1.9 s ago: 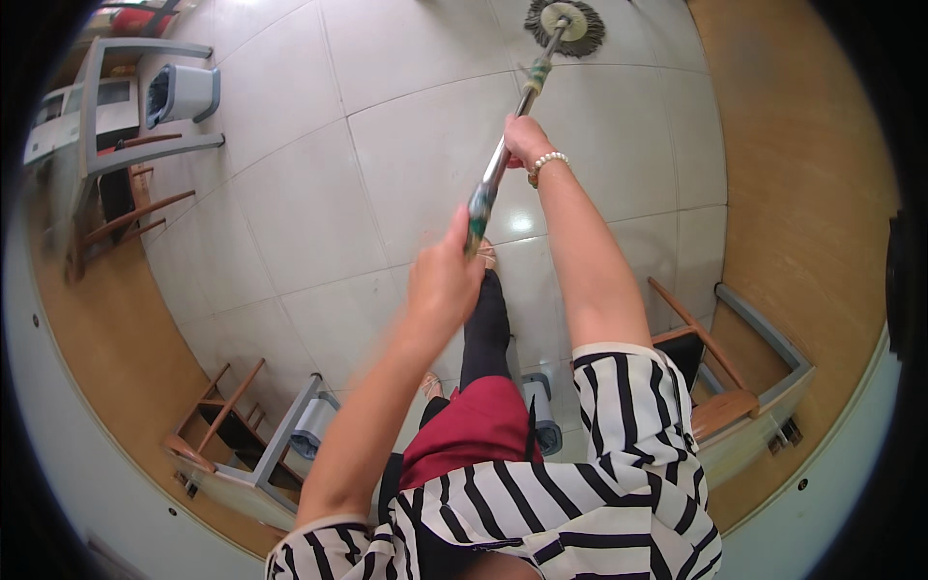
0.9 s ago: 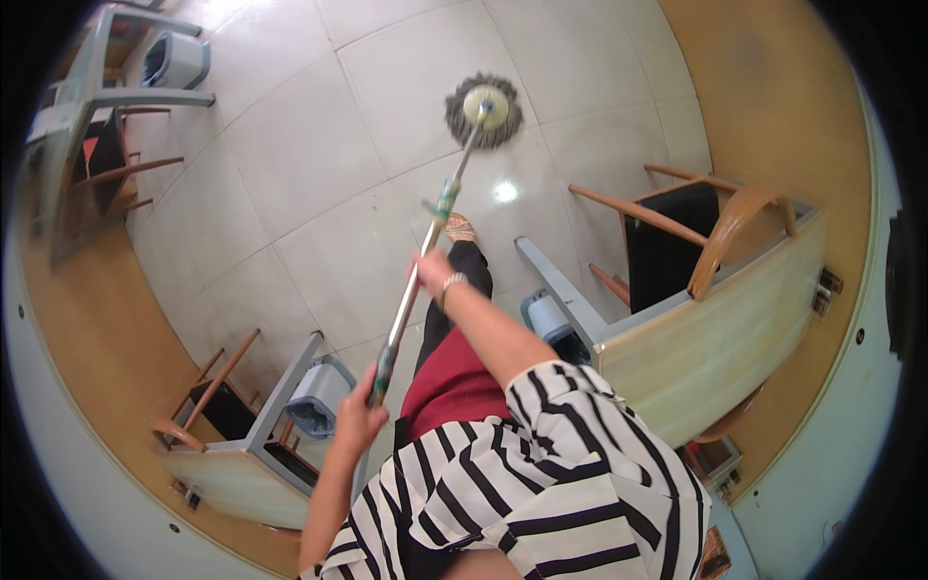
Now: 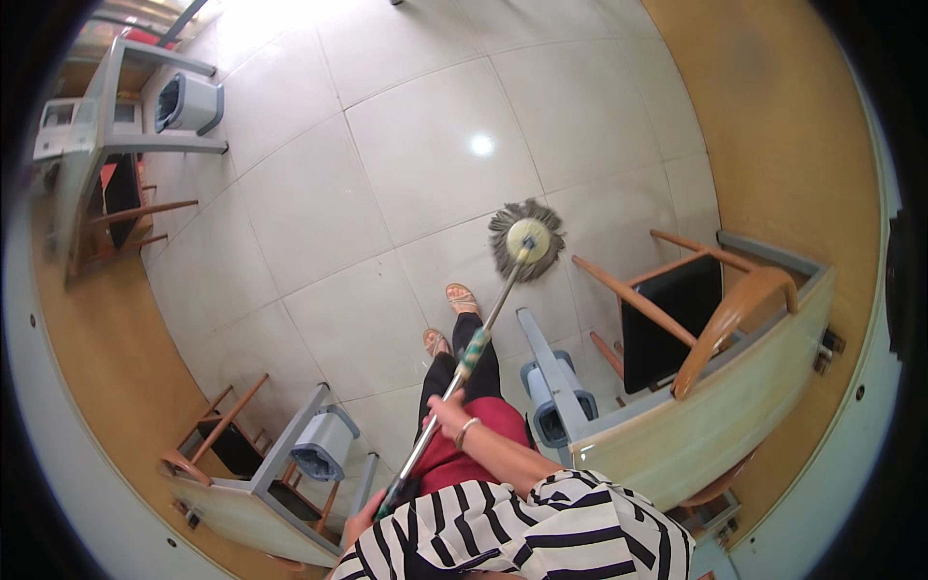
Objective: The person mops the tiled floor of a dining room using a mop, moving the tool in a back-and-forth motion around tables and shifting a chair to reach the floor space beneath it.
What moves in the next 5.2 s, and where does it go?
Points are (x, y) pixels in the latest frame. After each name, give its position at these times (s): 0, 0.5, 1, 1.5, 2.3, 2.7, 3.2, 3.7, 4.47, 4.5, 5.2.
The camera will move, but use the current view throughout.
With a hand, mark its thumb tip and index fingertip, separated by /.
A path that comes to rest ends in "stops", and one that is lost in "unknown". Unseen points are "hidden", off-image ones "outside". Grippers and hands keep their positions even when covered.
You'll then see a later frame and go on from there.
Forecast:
spin mop with metal handle and round gray head: (474, 349) (432, 315) (413, 142) (358, 154) (456, 429) (435, 305) (474, 136) (485, 293) (436, 417) (432, 408) (416, 422)
left hand: (390, 515)/(381, 491) (405, 515)/(391, 493) (399, 324)/(379, 305) (421, 295)/(399, 269) (463, 549)/(450, 536) (450, 475)/(434, 447) (488, 265)/(481, 232) (438, 461)/(432, 426) (447, 526)/(429, 511) (446, 517)/(427, 502) (488, 523)/(463, 509)
right hand: (429, 400)/(446, 395) (415, 377)/(428, 359) (414, 190)/(418, 192) (392, 195)/(404, 159) (447, 462)/(450, 464) (432, 351)/(436, 348) (472, 178)/(486, 151) (477, 313)/(485, 312) (445, 426)/(446, 431) (443, 415)/(443, 421) (445, 413)/(458, 409)

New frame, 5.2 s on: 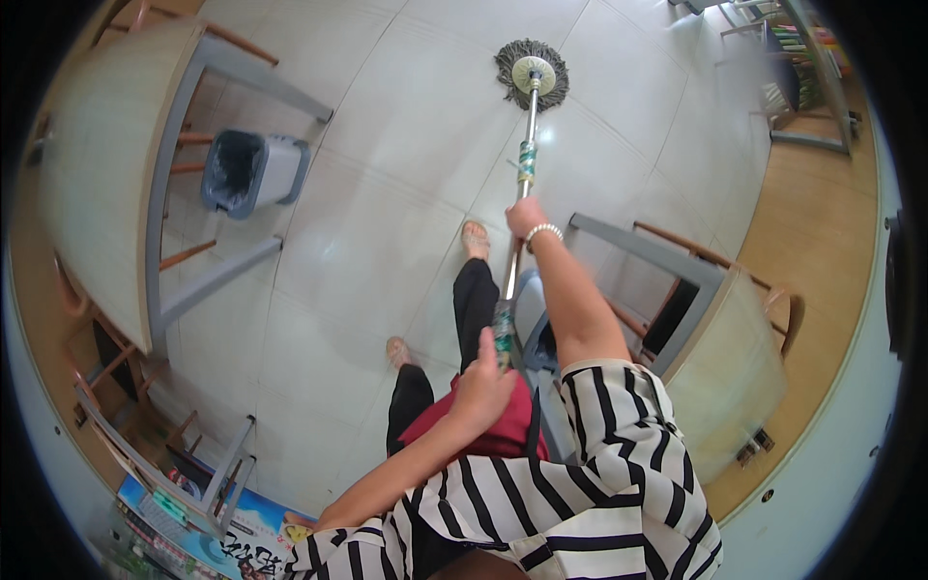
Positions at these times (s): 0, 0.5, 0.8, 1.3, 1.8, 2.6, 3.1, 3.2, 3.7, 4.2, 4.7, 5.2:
spin mop with metal handle and round gray head: (526, 162) (406, 418) (407, 419) (434, 403) (618, 213) (462, 403) (530, 286) (552, 243) (471, 198) (442, 379) (445, 481) (435, 373)
left hand: (514, 374)/(485, 329) (351, 551)/(338, 528) (344, 549)/(332, 528) (343, 535)/(335, 515) (563, 346)/(569, 296) (399, 544)/(390, 518) (450, 444)/(453, 405) (477, 395)/(478, 353) (493, 393)/(462, 363) (461, 522)/(442, 502) (447, 578)/(434, 568) (442, 465)/(435, 449)
right hand: (508, 208)/(521, 218) (387, 439)/(388, 442) (389, 430)/(387, 433) (408, 414)/(406, 416) (580, 238)/(580, 238) (434, 431)/(463, 408) (498, 311)/(521, 291) (522, 260)/(538, 251) (465, 238)/(482, 211) (446, 402)/(463, 381) (445, 497)/(447, 494) (436, 377)/(444, 363)

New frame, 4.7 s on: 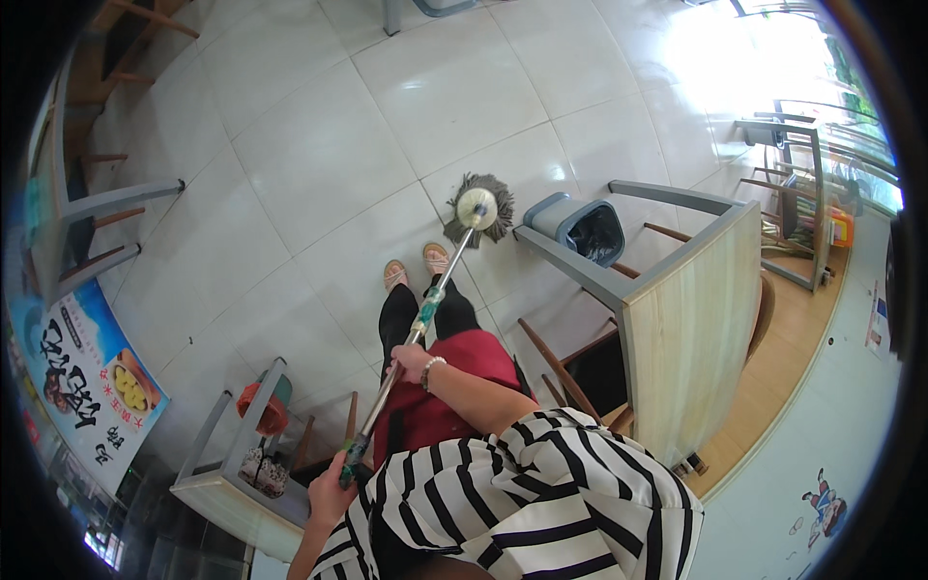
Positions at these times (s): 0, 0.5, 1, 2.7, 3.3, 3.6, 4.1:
spin mop with metal handle and round gray head: (428, 309) (566, 120) (533, 195) (398, 315) (331, 441) (367, 446) (427, 348)
left hand: (354, 479)/(344, 450) (509, 220)/(511, 196) (430, 319)/(441, 279) (378, 477)/(356, 447) (291, 576)/(280, 558) outside/(296, 561) (398, 454)/(393, 446)
right hand: (392, 353)/(395, 352) (527, 152)/(539, 149) (489, 221)/(483, 234) (392, 352)/(399, 354) (305, 440)/(304, 441) (329, 429)/(326, 427) (375, 387)/(377, 386)

